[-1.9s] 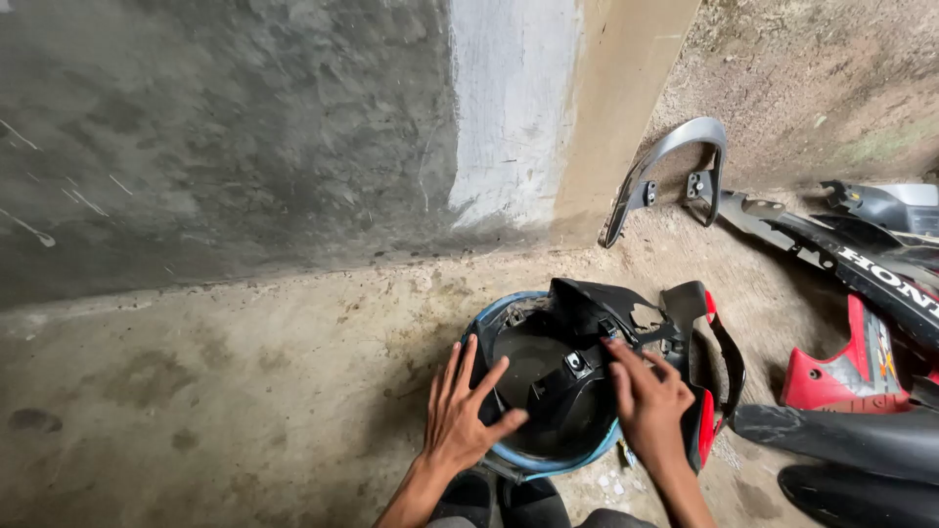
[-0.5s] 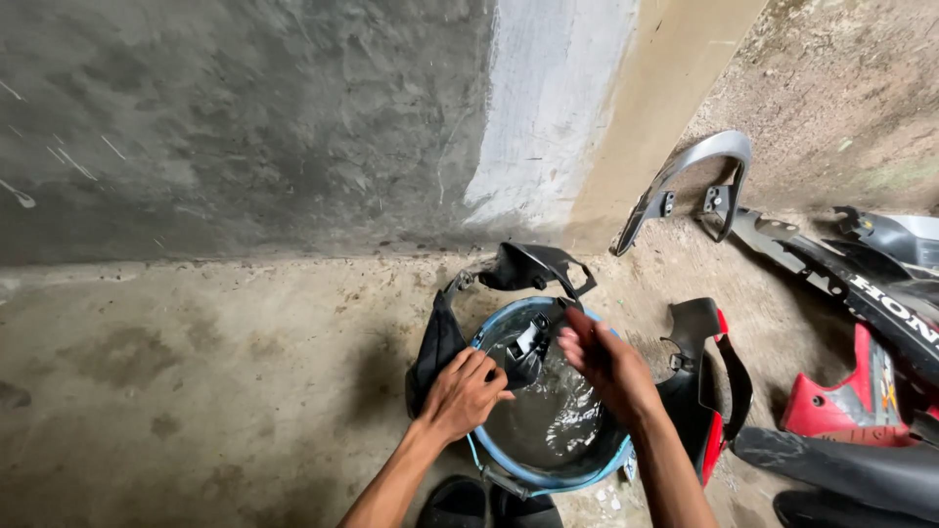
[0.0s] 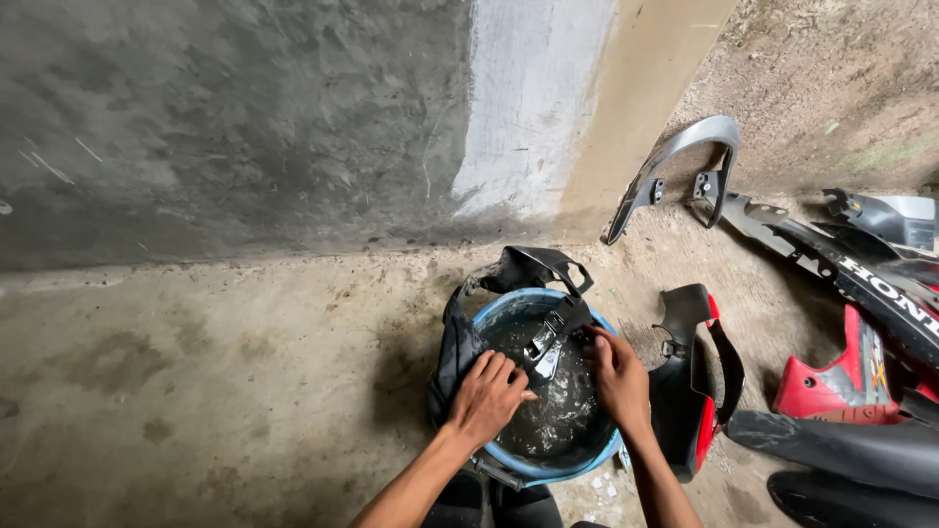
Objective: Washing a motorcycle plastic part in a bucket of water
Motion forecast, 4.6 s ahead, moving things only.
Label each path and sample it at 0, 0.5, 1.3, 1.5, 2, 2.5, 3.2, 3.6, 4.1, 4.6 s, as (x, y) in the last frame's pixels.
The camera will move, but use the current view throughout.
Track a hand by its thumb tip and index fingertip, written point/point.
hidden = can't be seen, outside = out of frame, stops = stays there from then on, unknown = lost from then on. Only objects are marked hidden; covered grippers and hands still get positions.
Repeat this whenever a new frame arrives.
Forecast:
black plastic handlebar cover: (506, 329) (511, 321) (503, 345) (500, 346) (498, 349) (498, 340) stops
left hand: (533, 389)/(520, 378) (529, 402)/(521, 395) (531, 421)/(506, 377) (528, 420)/(501, 381) (529, 438)/(516, 380) (531, 433)/(516, 377) (527, 433)/(524, 396) (528, 437)/(519, 380) (524, 436)/(518, 393) (524, 435)/(516, 385)
right hand: (600, 342)/(594, 332) (596, 383)/(594, 361) (542, 412)/(542, 367) (534, 415)/(531, 371) (521, 385)/(533, 343) (515, 393)/(529, 356) (516, 345)/(537, 313) (504, 376)/(531, 337) (501, 359)/(530, 323) (508, 330)/(540, 300)

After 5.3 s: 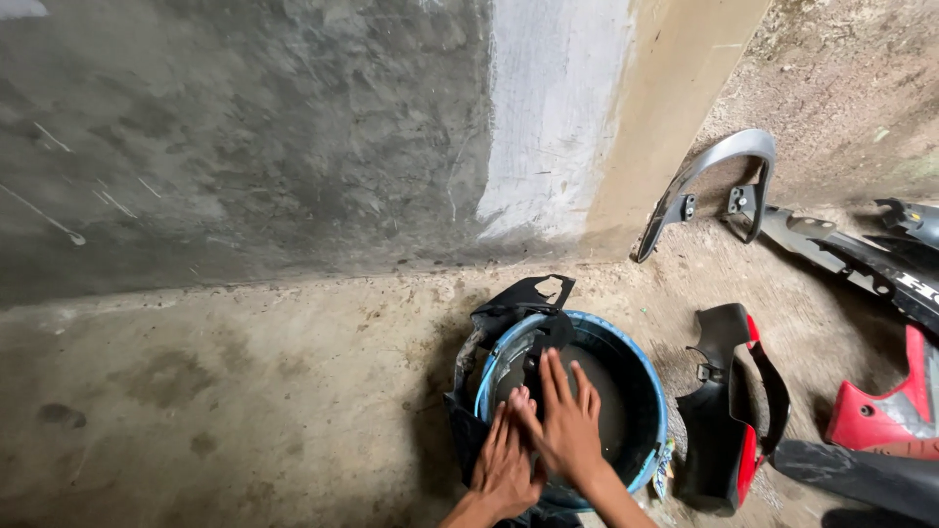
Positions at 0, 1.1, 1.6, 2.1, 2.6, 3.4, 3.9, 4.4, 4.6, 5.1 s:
black plastic handlebar cover: (511, 367) (506, 370) (511, 382) (527, 366) (539, 362) (518, 344) (562, 335) (573, 346) (571, 340) (572, 334)
left hand: (546, 465)/(531, 403) (528, 447)/(525, 405) (529, 446)/(442, 405) (536, 429)/(478, 373) (541, 428)/(518, 408) (516, 409)/(488, 392) (559, 410)/(528, 385) (578, 395)/(556, 376) (582, 378)/(559, 369) (585, 362)/(567, 362)
right hand: (515, 405)/(546, 357) (525, 360)/(548, 328) (566, 408)/(550, 407) (545, 443)/(546, 406) (546, 437)/(549, 405) (561, 454)/(565, 445) (576, 430)/(574, 435) (598, 436)/(600, 434) (620, 449)/(626, 452) (594, 409)/(583, 398)

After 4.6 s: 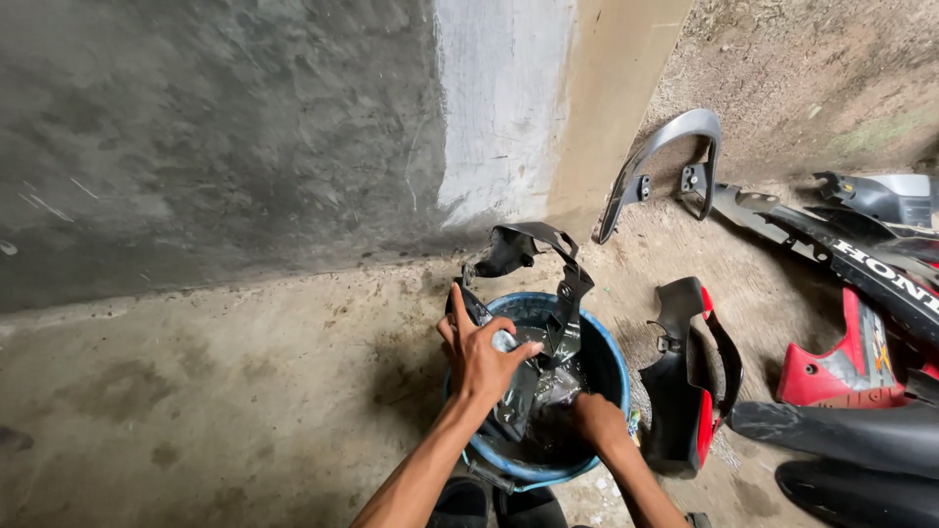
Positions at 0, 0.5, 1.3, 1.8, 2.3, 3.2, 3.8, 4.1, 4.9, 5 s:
black plastic handlebar cover: (522, 312) (524, 307) (536, 321) (503, 316) (452, 289) (471, 313) (540, 330) (539, 328) (543, 316) (545, 316)
small red scrub brush: hidden (547, 356) (625, 361) hidden hidden (547, 307) (569, 318) (573, 311) (630, 327) (628, 331)
left hand: (535, 348)/(512, 341) (538, 332)/(521, 333) (456, 276)/(483, 287) (464, 274)/(491, 267) (461, 297)/(457, 283) (516, 349)/(502, 342) (551, 402)/(530, 315) (526, 368)/(542, 323) (531, 346)/(545, 300) (536, 352)/(546, 299)
right hand: (582, 416)/(588, 418) (549, 377)/(540, 368) (607, 397)/(607, 389) (572, 382)/(564, 372) (582, 394)/(581, 390) (542, 327)/(544, 309) (576, 335)/(572, 318) (570, 326)/(573, 316) (615, 340)/(633, 329) (603, 331)/(624, 328)

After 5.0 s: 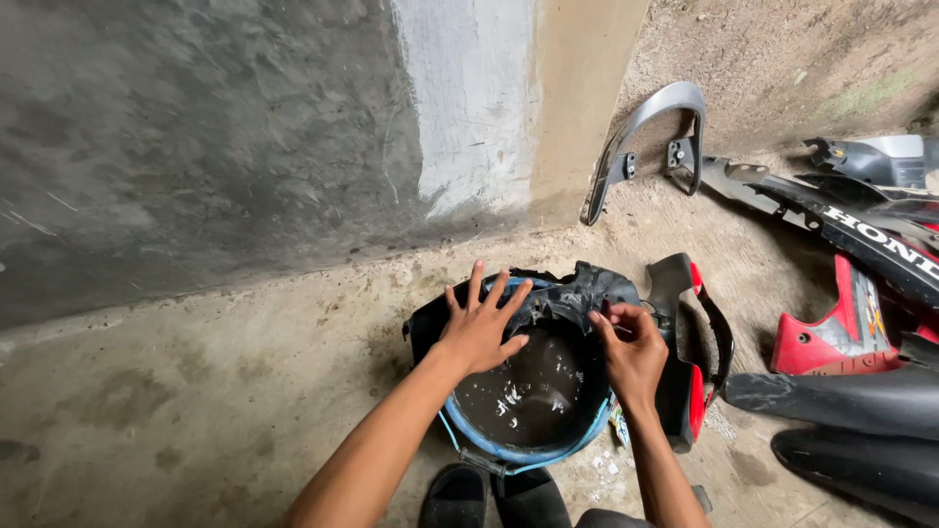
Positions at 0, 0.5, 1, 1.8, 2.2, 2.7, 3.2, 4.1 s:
black plastic handlebar cover: (528, 302) (526, 304) (527, 304) (531, 306) (528, 305) (523, 306) (543, 334) (537, 340)
small red scrub brush: (612, 312) (601, 301) (580, 311) (584, 319) (568, 305) (568, 307) (600, 348) (577, 350)
left hand: (521, 339)/(528, 285) (523, 373)/(526, 286) (521, 375)/(523, 287) (521, 380)/(518, 294) (518, 374)/(515, 294) (514, 363)/(510, 295) (530, 411)/(535, 328) (519, 424)/(554, 330)
right hand: (587, 314)/(608, 310) (583, 303)/(595, 296) (583, 326)/(566, 312) (555, 346)/(579, 322) (560, 332)/(564, 310) (567, 325)/(561, 312) (591, 361)/(591, 352) (550, 381)/(567, 352)

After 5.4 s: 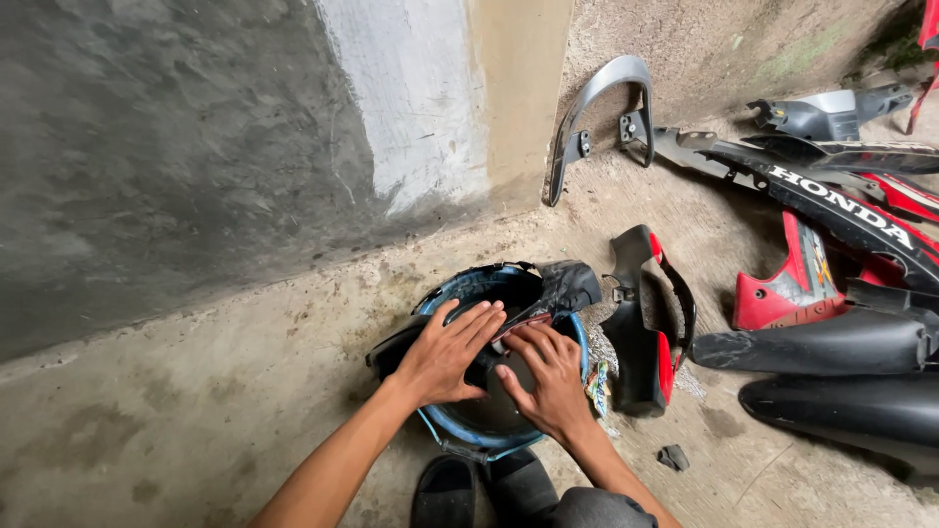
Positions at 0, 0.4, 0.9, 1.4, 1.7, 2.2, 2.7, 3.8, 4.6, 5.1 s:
right hand: (495, 368)/(500, 337) (501, 358)/(507, 327) (499, 357)/(511, 327) (494, 360)/(512, 326) (534, 337)/(549, 319) (534, 336)/(545, 319) (527, 344)/(530, 321) (513, 356)/(513, 329) (517, 350)/(533, 319) (507, 354)/(529, 319)

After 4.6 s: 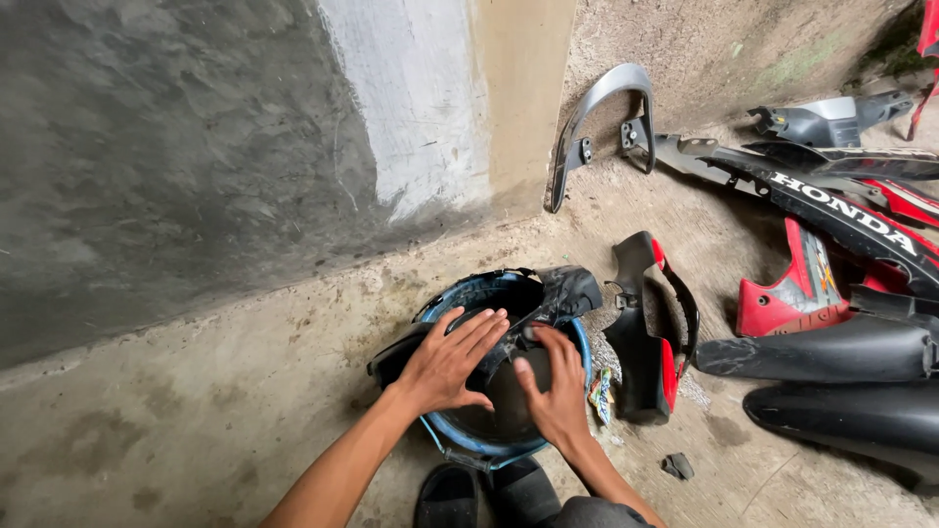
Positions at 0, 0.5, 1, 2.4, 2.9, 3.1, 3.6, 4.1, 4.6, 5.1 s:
right hand: (518, 363)/(534, 331) (508, 368)/(530, 332) (507, 375)/(522, 338) (533, 363)/(548, 338) (539, 359)/(541, 340) (532, 363)/(523, 344) (526, 357)/(522, 345) (531, 348)/(521, 340) (532, 345)/(525, 342) (545, 341)/(533, 337)

